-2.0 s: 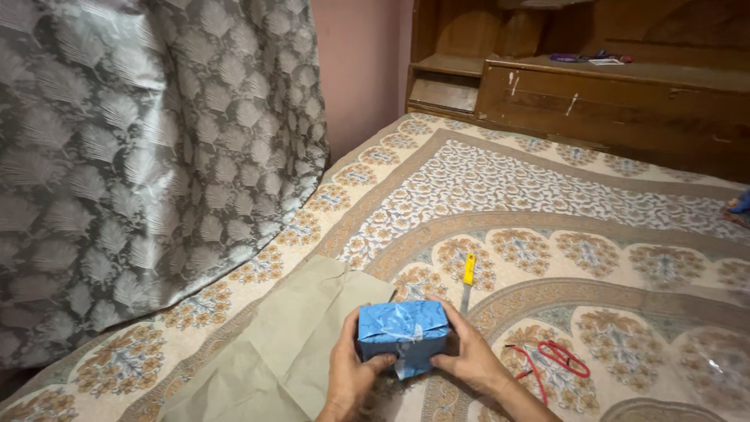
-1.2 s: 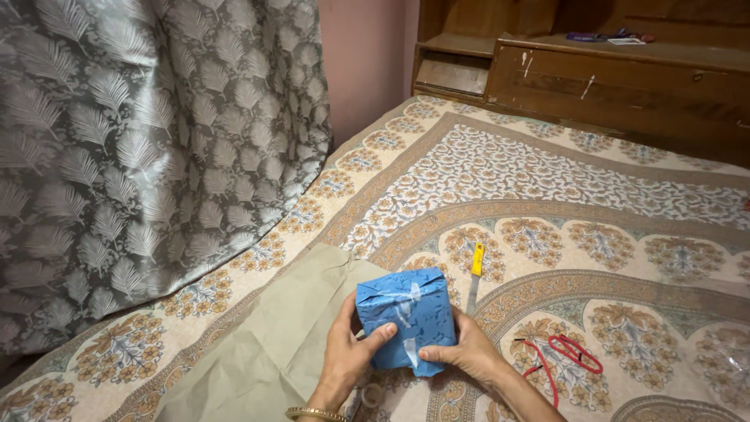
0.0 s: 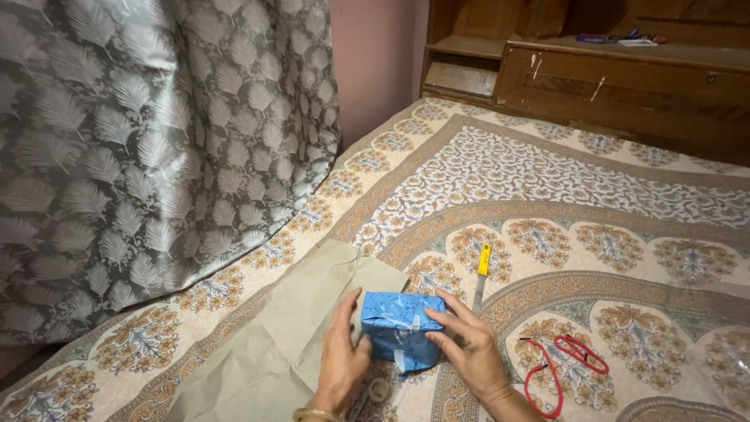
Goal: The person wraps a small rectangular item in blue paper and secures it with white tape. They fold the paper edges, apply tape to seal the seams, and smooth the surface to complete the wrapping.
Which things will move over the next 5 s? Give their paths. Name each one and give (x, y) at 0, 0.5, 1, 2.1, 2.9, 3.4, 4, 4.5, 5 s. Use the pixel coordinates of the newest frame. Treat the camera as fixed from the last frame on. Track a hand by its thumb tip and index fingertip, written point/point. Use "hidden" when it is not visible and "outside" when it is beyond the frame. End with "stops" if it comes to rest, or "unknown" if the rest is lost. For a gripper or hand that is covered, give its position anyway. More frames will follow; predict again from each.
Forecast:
small box wrapped in blue paper: (402, 328) (408, 334) (403, 328) (409, 328) (410, 332) (417, 334) stops
small roll of white tape: (380, 389) (380, 389) (380, 389) (390, 335) (390, 325) (405, 333) stops
left hand: (366, 339)/(358, 292) (359, 352)/(376, 328) (347, 376)/(358, 356) (388, 345)/(388, 314) (394, 338)/(389, 310) (402, 347)/(396, 315) (402, 346)/(392, 319) (398, 347)/(391, 319) (396, 345)/(382, 321)
right hand: (428, 339)/(425, 312) (433, 345)/(433, 321) (430, 355)/(432, 302) (413, 326)/(414, 307) (407, 334)/(404, 320) (412, 331)/(413, 327) (416, 333)/(421, 331) stops

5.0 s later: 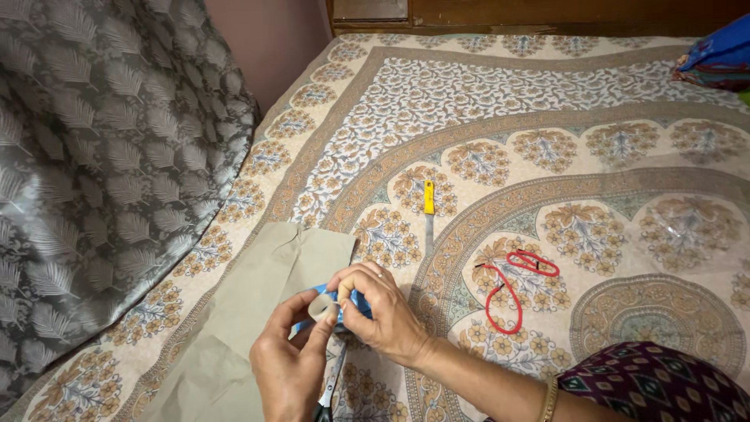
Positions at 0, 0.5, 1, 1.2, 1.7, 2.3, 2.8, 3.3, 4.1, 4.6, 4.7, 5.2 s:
small roll of white tape: (322, 308) (307, 304) (316, 310) (318, 315) (318, 314) (318, 312) (312, 315) (320, 321) (320, 318) (317, 317) (316, 316) (313, 323)
left hand: (330, 317)/(311, 296) (322, 311)/(294, 292) (323, 319)/(311, 311) (334, 321)/(316, 319) (325, 321)/(311, 304) (325, 321)/(310, 307) (317, 321)/(308, 306) (327, 323)/(318, 311) (325, 321)/(315, 307) (321, 319)/(311, 304) (319, 320)/(310, 305) (307, 328)/(310, 313)
right hand: (342, 304)/(345, 300) (336, 307)/(337, 297) (328, 316)/(336, 305) (332, 316)/(337, 307) (334, 313)/(341, 308) (337, 299)/(340, 303) (368, 295)/(341, 297) (334, 310)/(336, 304) (342, 324)/(332, 302) (338, 316)/(335, 304) (336, 314)/(335, 306) (334, 326)/(341, 320)

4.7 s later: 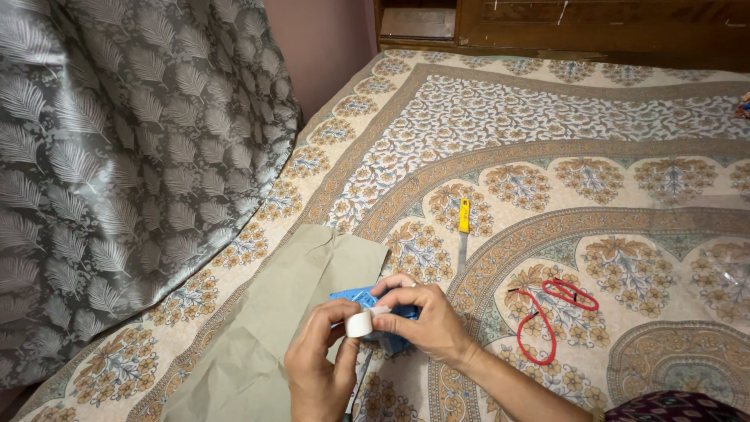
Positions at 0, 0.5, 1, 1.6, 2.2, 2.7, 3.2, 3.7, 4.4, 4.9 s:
small roll of white tape: (359, 324) (353, 330) (372, 412) (431, 409) (431, 409) (431, 409) (431, 409) (431, 409) hidden hidden
short strip of white tape: hidden (374, 325) (387, 318) (380, 321) (389, 322) (340, 296) (350, 300) (348, 300) (351, 316) (397, 304)
left hand: (359, 328)/(352, 313) (345, 335)/(350, 320) (356, 404)/(354, 388) (381, 328)/(375, 305) (380, 324)/(382, 326) (334, 299)/(339, 297) (345, 306)/(349, 305) (341, 303)/(346, 300) (341, 315)/(341, 313) (391, 308)/(387, 304)
right hand: (375, 324)/(373, 316) (371, 336)/(378, 331) (386, 327)/(388, 318) (378, 330)/(383, 296) (387, 338)/(387, 287) (427, 310)/(405, 283) (423, 307)/(419, 305) (418, 319)/(423, 309) (420, 317)/(427, 310) (420, 313)/(426, 307)

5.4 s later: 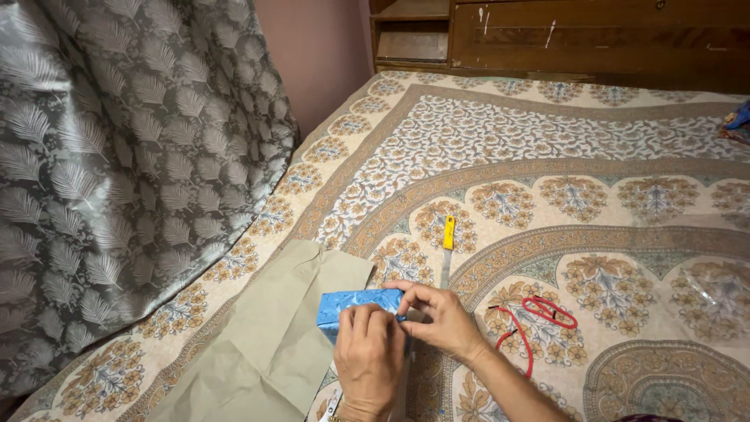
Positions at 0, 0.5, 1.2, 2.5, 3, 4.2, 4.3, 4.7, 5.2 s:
small box wrapped in blue paper: (363, 321) (362, 321) (365, 320) (372, 325) (371, 325) (371, 302) (377, 282) (374, 290) (353, 312)
left hand: (397, 325)/(389, 319) (397, 327)/(392, 320) (382, 336)/(381, 319) (342, 309)/(346, 299) (367, 316)/(337, 280) (322, 307)/(309, 290) (319, 308)/(301, 292) (361, 316)/(341, 301) (335, 328)/(318, 279)
right hand: (400, 324)/(404, 315) (403, 324)/(404, 316) (395, 324)/(403, 313) (394, 330)/(390, 310) (393, 328)/(391, 313) (392, 315)/(402, 289) (398, 307)/(403, 287) (389, 324)/(383, 312) (396, 310)/(402, 273)

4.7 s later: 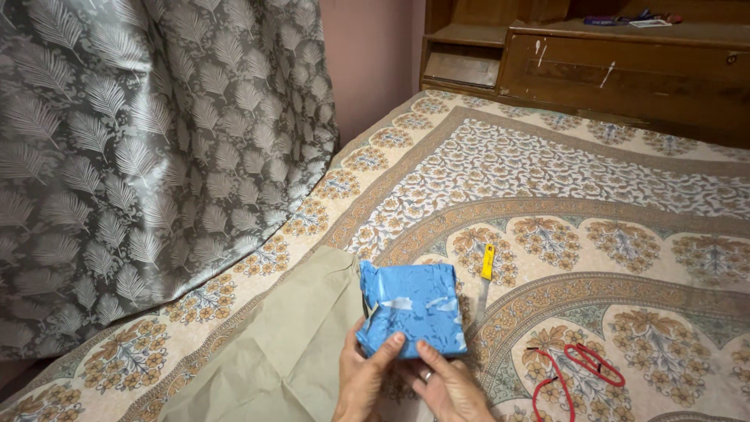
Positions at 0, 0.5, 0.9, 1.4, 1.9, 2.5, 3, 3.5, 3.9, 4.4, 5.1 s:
small box wrapped in blue paper: (411, 309) (391, 330) (407, 349) (405, 355) (404, 355) (404, 359) (408, 358) (403, 355) stops
left hand: (399, 335)/(376, 315) (374, 344)/(359, 291) (391, 373)/(389, 309) (384, 351)/(374, 339) (384, 346)/(373, 315) (371, 355)/(365, 326) (390, 344)/(379, 337) (373, 331)/(375, 316) (387, 353)/(385, 334) (372, 348)/(366, 313) (366, 353)/(365, 340)
right hand: (423, 348)/(415, 333) (439, 335)/(440, 296) (419, 357)/(429, 306) (419, 342)/(425, 328) (415, 338)/(420, 326) (415, 351)/(428, 305) (411, 371)/(425, 301) (402, 351)/(426, 303) (404, 350)/(420, 308) (403, 349)/(414, 322) (406, 346)/(423, 307)

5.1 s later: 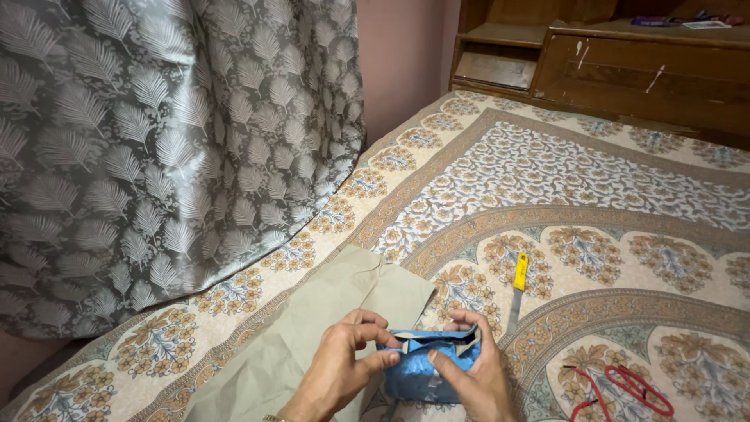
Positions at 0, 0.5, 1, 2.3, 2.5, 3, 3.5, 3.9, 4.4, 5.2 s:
left hand: (394, 361)/(394, 347) (390, 347)/(376, 322) (388, 355)/(389, 326) (393, 351)/(390, 327) (406, 356)/(401, 340) (399, 353)/(402, 341) (376, 361)/(377, 339) (369, 346)/(369, 342) (371, 342)/(373, 332) (383, 351)/(381, 339)
right hand: (434, 356)/(452, 316) (429, 359)/(442, 316) (427, 365)/(420, 333) (427, 368)/(417, 336) (427, 371)/(417, 335) (430, 369)/(422, 353) (430, 369)/(426, 359) stops

